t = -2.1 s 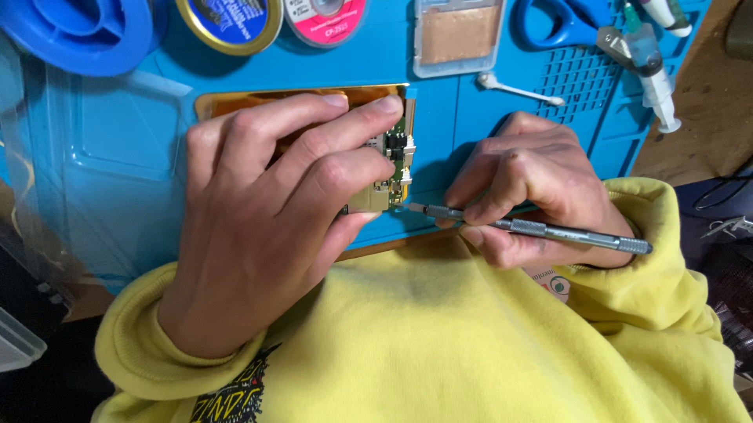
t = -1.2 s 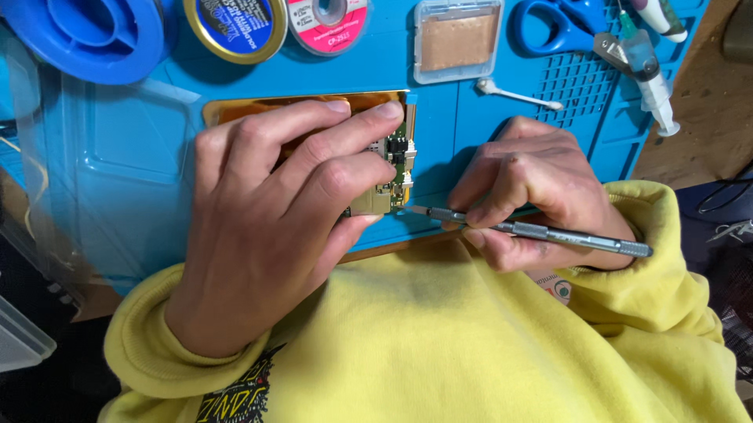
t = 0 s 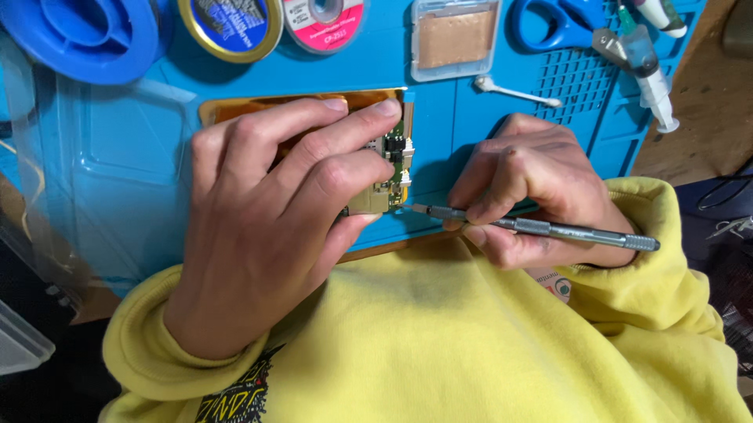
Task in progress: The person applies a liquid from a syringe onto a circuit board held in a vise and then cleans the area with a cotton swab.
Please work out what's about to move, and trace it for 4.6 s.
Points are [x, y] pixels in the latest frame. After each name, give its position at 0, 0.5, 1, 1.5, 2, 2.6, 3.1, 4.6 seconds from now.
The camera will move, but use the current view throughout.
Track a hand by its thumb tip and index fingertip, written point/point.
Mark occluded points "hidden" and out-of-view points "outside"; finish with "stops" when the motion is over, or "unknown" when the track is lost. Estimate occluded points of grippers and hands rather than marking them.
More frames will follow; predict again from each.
metal precision knife: [531, 227] [531, 226] [529, 226] [528, 227] [525, 231] [547, 222] [623, 193] [430, 195]
white cotton swab: [519, 94] [519, 94] [519, 94] [519, 94] [519, 94] [519, 94] [519, 94] [449, 238]
gold vise with circuit board: [341, 155] [341, 156] [341, 156] [341, 154] [344, 155] [351, 162] [354, 174] [354, 178]
left hand: [370, 207]/[377, 173] [371, 202]/[377, 173] [374, 201]/[377, 173] [379, 200]/[378, 171] [379, 205]/[380, 172] [372, 178]/[387, 195] [406, 220]/[392, 191] [407, 220]/[384, 153]
right hand: [467, 227]/[484, 218] [467, 230]/[484, 216] [463, 231]/[483, 214] [464, 229]/[479, 215] [459, 235]/[476, 219] [510, 221]/[530, 188] [576, 192]/[571, 159] [476, 232]/[490, 253]

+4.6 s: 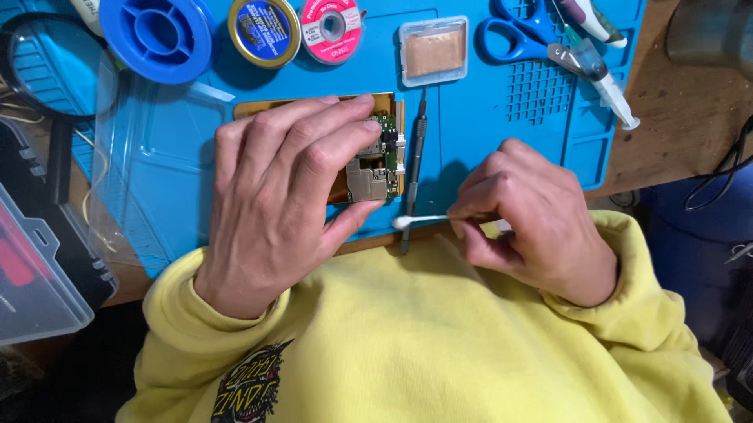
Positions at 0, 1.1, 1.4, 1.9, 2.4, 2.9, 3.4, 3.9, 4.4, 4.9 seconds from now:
metal precision knife: [414, 173] [414, 173] [414, 173] [414, 173] [414, 173] [414, 173] [419, 218] [525, 215] [509, 196] [488, 191]
white cotton swab: [435, 219] [437, 199] [427, 194] [438, 190] [480, 141] [508, 101] stops
gold vise with circuit board: [348, 153] [347, 152] [346, 151] [345, 152] [344, 151] [333, 147] [333, 158] [357, 133] [360, 122] [360, 125]
left hand: [395, 193]/[370, 127] [394, 193]/[369, 125] [393, 187]/[369, 125] [390, 196]/[366, 122] [396, 192]/[367, 125] [392, 191]/[331, 117] [371, 175]/[345, 115] [411, 173]/[347, 85] [405, 160]/[354, 89] [404, 170]/[354, 90]
right hand: [455, 204]/[466, 220] [445, 193]/[455, 196] [440, 179]/[444, 194] [457, 172]/[456, 193] [495, 128]/[507, 150] [433, 181]/[405, 173] [429, 150]/[451, 188] [481, 197]/[508, 185] [468, 193]/[492, 177] [448, 189]/[469, 176]

